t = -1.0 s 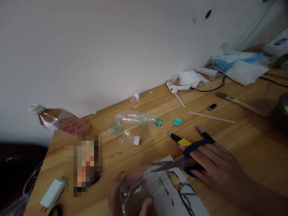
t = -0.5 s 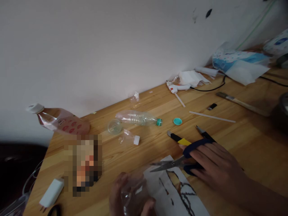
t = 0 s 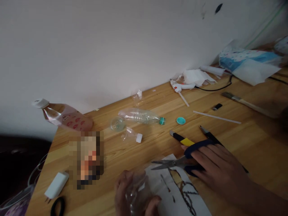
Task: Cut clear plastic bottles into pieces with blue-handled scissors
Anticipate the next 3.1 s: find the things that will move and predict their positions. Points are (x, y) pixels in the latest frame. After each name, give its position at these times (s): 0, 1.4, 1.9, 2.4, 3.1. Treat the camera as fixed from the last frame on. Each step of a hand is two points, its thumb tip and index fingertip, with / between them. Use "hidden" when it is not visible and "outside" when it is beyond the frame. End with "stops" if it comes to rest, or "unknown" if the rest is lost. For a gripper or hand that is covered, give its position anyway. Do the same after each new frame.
blue-handled scissors: (181, 163) hidden (180, 156) (182, 158) (187, 161)
cut clear plastic bottle body: (140, 191) (123, 178) (129, 175) (145, 165) (157, 159)
left hand: (149, 192)/(128, 178) (105, 168)/(115, 153) (114, 168)/(118, 153) (139, 193)/(125, 164) (151, 191)/(156, 183)

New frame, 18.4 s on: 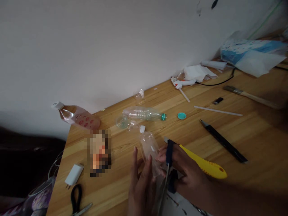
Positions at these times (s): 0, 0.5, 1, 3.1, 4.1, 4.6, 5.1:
blue-handled scissors: (167, 175) (173, 174) (179, 191) hidden (163, 186) stops
cut clear plastic bottle body: (151, 153) (148, 156) (149, 158) (121, 158) (120, 160) (110, 166) (121, 163)
left hand: (152, 172)/(150, 159) (150, 179)/(157, 177) (158, 177)/(164, 186) (136, 179)/(139, 183) (138, 178)/(136, 183) (130, 172)/(130, 180) (137, 178)/(137, 184)
right hand: (167, 172)/(160, 162) (165, 172)/(166, 162) (171, 193)/(165, 194) unknown

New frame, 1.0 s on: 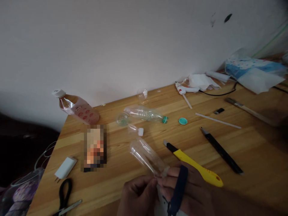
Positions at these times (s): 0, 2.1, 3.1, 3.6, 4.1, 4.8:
blue-handled scissors: (176, 195) hidden (158, 188) stops
cut clear plastic bottle body: (148, 158) (121, 155) (119, 157) (109, 162) (120, 160) (120, 159)
left hand: (156, 178)/(160, 189) (136, 178)/(136, 182) (136, 178)/(134, 183) (129, 170)/(128, 178) (136, 177)/(135, 183) (139, 178)/(136, 181)

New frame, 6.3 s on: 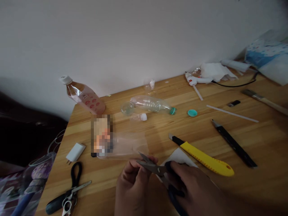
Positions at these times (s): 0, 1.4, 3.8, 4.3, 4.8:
blue-handled scissors: (164, 174) (164, 172) hidden (166, 171) (172, 161)
cut clear plastic bottle body: (127, 146) (126, 143) (129, 140) (129, 131) (141, 135)
left hand: (148, 164)/(144, 168) (141, 159)/(144, 165) (144, 158)/(143, 164) (140, 154)/(136, 162) (137, 158)/(135, 163)

